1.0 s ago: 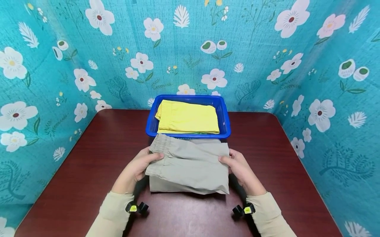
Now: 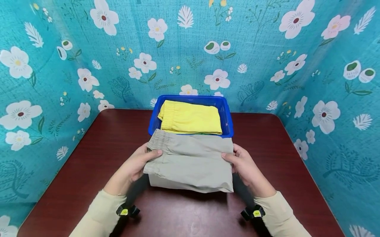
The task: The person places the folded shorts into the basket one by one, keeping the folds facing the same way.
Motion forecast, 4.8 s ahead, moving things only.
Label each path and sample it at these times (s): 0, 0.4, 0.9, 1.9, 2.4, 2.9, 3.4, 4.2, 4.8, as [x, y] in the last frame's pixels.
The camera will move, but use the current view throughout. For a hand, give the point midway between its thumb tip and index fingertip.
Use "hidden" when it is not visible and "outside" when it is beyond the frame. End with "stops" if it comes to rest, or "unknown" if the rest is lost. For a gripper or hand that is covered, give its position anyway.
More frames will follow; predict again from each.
folded gray shorts: [190, 161] [192, 158] [192, 152] [192, 140] [192, 131] [191, 122] [193, 116] [192, 110] [191, 106]
left hand: [165, 147] [164, 142] [165, 137] [167, 126] [167, 119] [167, 108] [168, 101] [170, 95] [169, 91]
right hand: [225, 151] [227, 147] [228, 142] [228, 131] [227, 122] [227, 114] [227, 109] [226, 103] [224, 98]

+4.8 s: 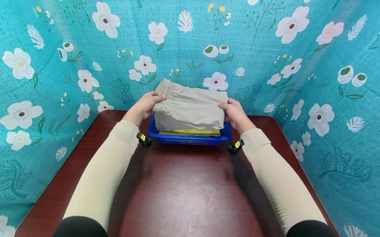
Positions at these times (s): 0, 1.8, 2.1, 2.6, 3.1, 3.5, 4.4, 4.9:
folded gray shorts: [190, 107] [190, 116] stops
left hand: [169, 93] [171, 103] [171, 104] [169, 106] stops
right hand: [222, 100] [221, 109] [222, 109] [221, 111] [221, 113] [220, 114] [221, 115] [223, 113]

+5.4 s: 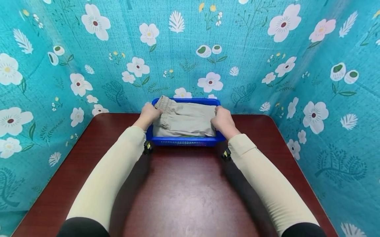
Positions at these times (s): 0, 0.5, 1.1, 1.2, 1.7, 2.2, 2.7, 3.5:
left hand: [161, 111] [157, 113] [161, 115] [161, 115] [161, 119] [158, 121] [156, 128] unknown
right hand: [218, 113] [218, 114] [215, 118] [215, 118] [214, 120] [215, 122] [218, 126] unknown

